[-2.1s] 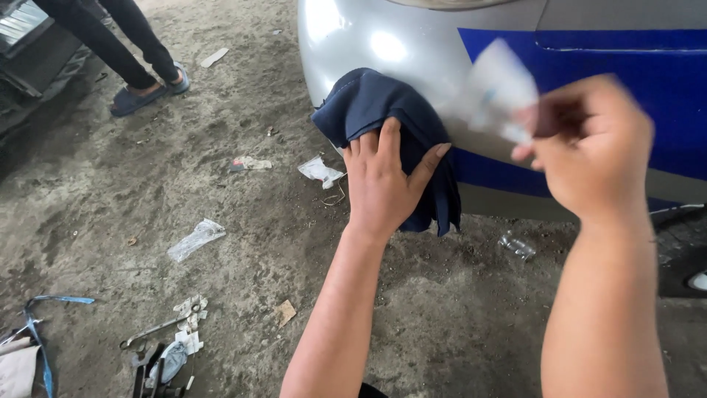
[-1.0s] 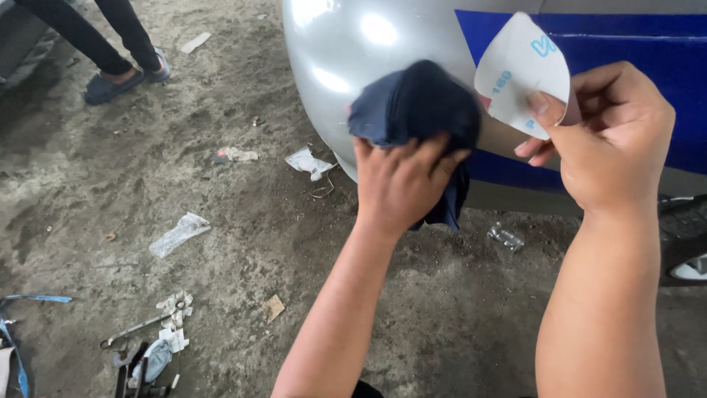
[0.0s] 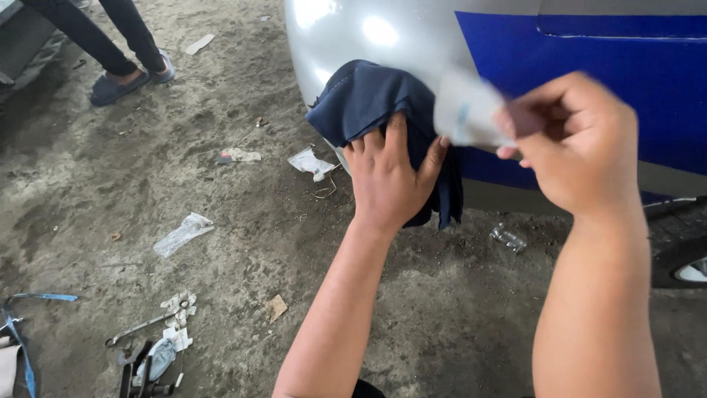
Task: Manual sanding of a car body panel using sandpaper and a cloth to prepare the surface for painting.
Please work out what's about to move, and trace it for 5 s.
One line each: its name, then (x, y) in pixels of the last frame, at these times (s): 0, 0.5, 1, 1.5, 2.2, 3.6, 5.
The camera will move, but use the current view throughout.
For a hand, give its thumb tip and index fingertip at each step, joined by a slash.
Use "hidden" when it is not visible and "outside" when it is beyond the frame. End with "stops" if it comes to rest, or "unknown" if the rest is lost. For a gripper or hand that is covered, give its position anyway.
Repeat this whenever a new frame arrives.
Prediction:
dark blue cloth: (387, 106) (387, 107) (424, 111) (384, 104) (381, 109) (379, 110) (377, 113)
maroon sandpaper disc with white backing: (479, 111) (478, 111) (584, 58) (491, 89) (464, 96) (464, 109) (441, 104)
left hand: (447, 141)/(401, 112) (445, 143)/(397, 112) (467, 157)/(454, 132) (440, 138)/(379, 102) (438, 145)/(361, 104) (439, 148)/(363, 106) (418, 131)/(362, 111)
right hand: (511, 106)/(526, 105) (510, 118)/(519, 109) (564, 85)/(601, 90) (517, 123)/(522, 104) (502, 125)/(505, 98) (498, 109)/(501, 108) (488, 135)/(482, 114)

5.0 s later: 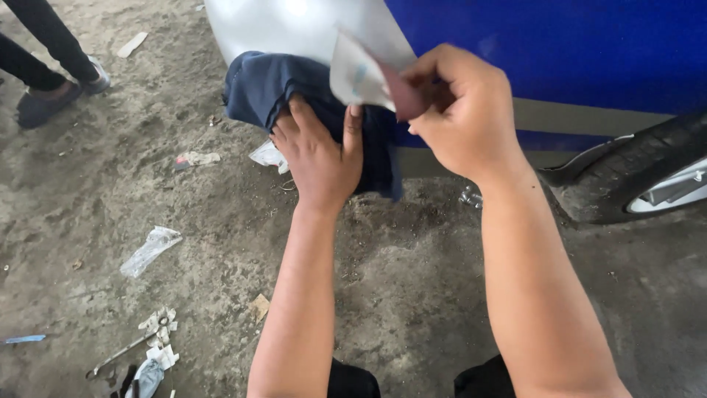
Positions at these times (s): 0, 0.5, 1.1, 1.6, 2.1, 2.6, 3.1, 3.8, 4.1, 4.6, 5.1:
dark blue cloth: (312, 95) (297, 112) (289, 116) (284, 114) (289, 116) (288, 126) (287, 134) (296, 141) (299, 147) (334, 109) (356, 109)
maroon sandpaper disc with white backing: (371, 76) (334, 87) (332, 61) (314, 87) (308, 103) (302, 125) (300, 128) (319, 148) (317, 144) (463, 88) (565, 48)
left hand: (357, 109)/(297, 95) (322, 117)/(272, 113) (315, 121)/(274, 116) (316, 120)/(273, 113) (317, 125)/(272, 119) (314, 137)/(277, 129) (323, 144)/(285, 135) (331, 156)/(293, 144) (337, 162)/(302, 150) (386, 147)/(382, 125) (384, 118)/(350, 104)
right hand: (424, 103)/(413, 81) (383, 121)/(369, 95) (345, 94)/(355, 93) (327, 99)/(342, 98) (338, 107)/(341, 106) (342, 122)/(333, 119) (326, 123)/(329, 127) (352, 136)/(345, 139) (365, 148)/(339, 145) (502, 112)/(486, 82) (587, 62)/(602, 48)

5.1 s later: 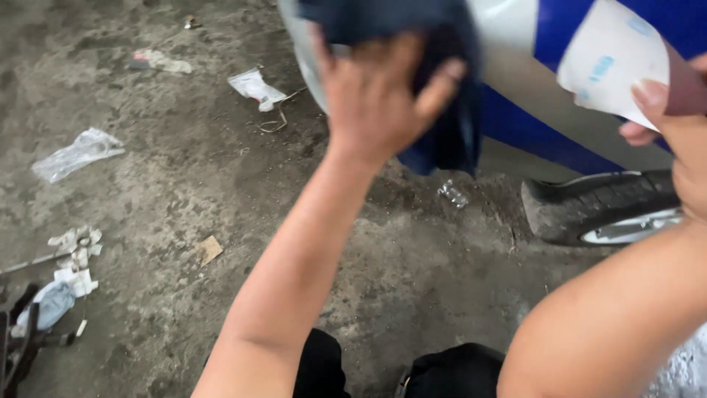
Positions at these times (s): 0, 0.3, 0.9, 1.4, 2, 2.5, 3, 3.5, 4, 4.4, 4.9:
dark blue cloth: (425, 50) (395, 22) (467, 38) (345, 41) (456, 57) (347, 36) (439, 15) (382, 28) (468, 73) (360, 54) (447, 34)
maroon sandpaper disc with white backing: (624, 64) (618, 58) (612, 68) (585, 61) (570, 60) (572, 50) (574, 42) (568, 50) (567, 63) (552, 56) (556, 50)
left hand: (457, 71)/(417, 42) (465, 55)/(418, 32) (514, 60)/(459, 9) (340, 39)/(288, 12) (489, 72)/(446, 15) (343, 17)/outside (507, 67)/(466, 20) (413, 15)/outside (502, 80)/(454, 24) (347, 14)/outside (497, 75)/(451, 27)
right hand: (641, 84)/(654, 76) (617, 69)/(653, 66) (608, 72)/(635, 64) (576, 68)/(577, 80) (560, 63)/(552, 70) (563, 57)/(587, 46) (562, 58)/(581, 64) (561, 59)/(576, 59) (571, 53)/(575, 55) (553, 46)/(566, 56) (554, 46)/(567, 59)

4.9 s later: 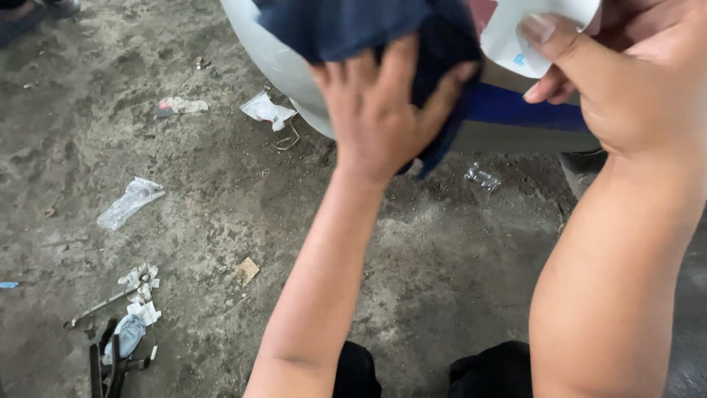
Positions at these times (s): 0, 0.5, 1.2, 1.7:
dark blue cloth: (398, 35) (323, 41) (310, 18) (332, 7)
maroon sandpaper disc with white backing: (532, 20) (522, 13) outside outside
left hand: (466, 66)/(400, 27) (356, 36)/(270, 23) (340, 45)/(321, 16) (392, 44)/(341, 9)
right hand: (527, 17)/(549, 26) (522, 23)/(550, 21) (517, 31)/(536, 26) (501, 2)/(525, 6)

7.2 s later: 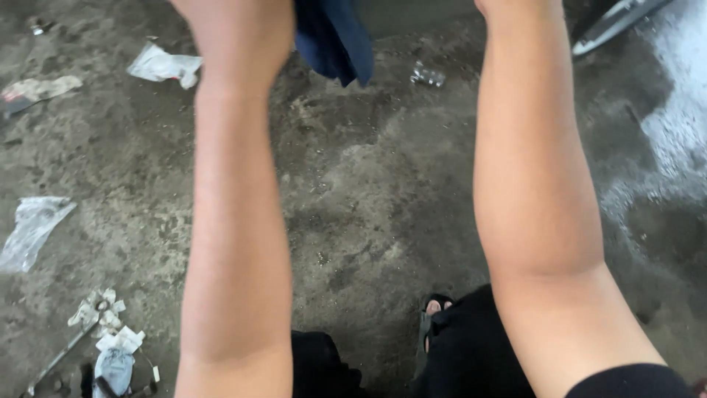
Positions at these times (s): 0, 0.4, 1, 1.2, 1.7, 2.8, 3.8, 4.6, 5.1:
dark blue cloth: (331, 33) outside outside outside outside outside outside outside outside

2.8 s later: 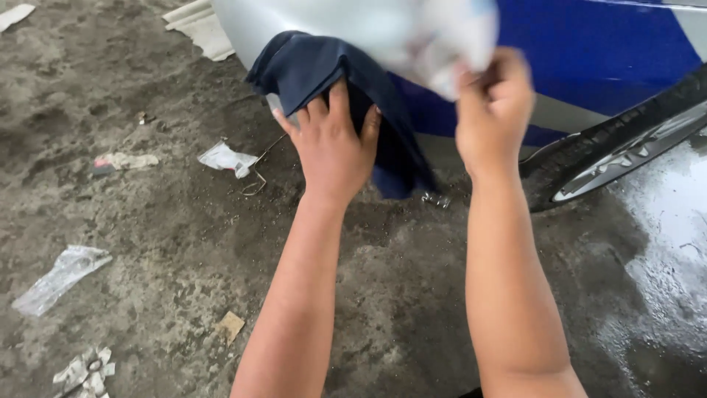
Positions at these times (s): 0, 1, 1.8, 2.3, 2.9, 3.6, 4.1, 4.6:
dark blue cloth: (342, 83) (324, 88) (366, 55) (416, 56) (414, 53) (467, 102) (469, 72) (336, 77)
maroon sandpaper disc with white backing: (455, 40) (455, 52) (480, 51) (529, 60) (510, 57) (532, 64) (554, 68) (578, 63)
left hand: (375, 109)/(338, 75) (354, 116)/(314, 82) (396, 103)/(400, 67) (455, 61)/(401, 21) (442, 76)/(397, 36) (486, 100)/(479, 82) (500, 83)/(467, 43) (312, 50)/(263, 56)
right hand: (453, 73)/(464, 72) (458, 63)/(468, 61) (515, 58)/(506, 52) (512, 59)/(566, 26) (506, 32)/(541, 36) (547, 43)/(561, 47) (585, 52)/(587, 49) (597, 47)/(587, 48)

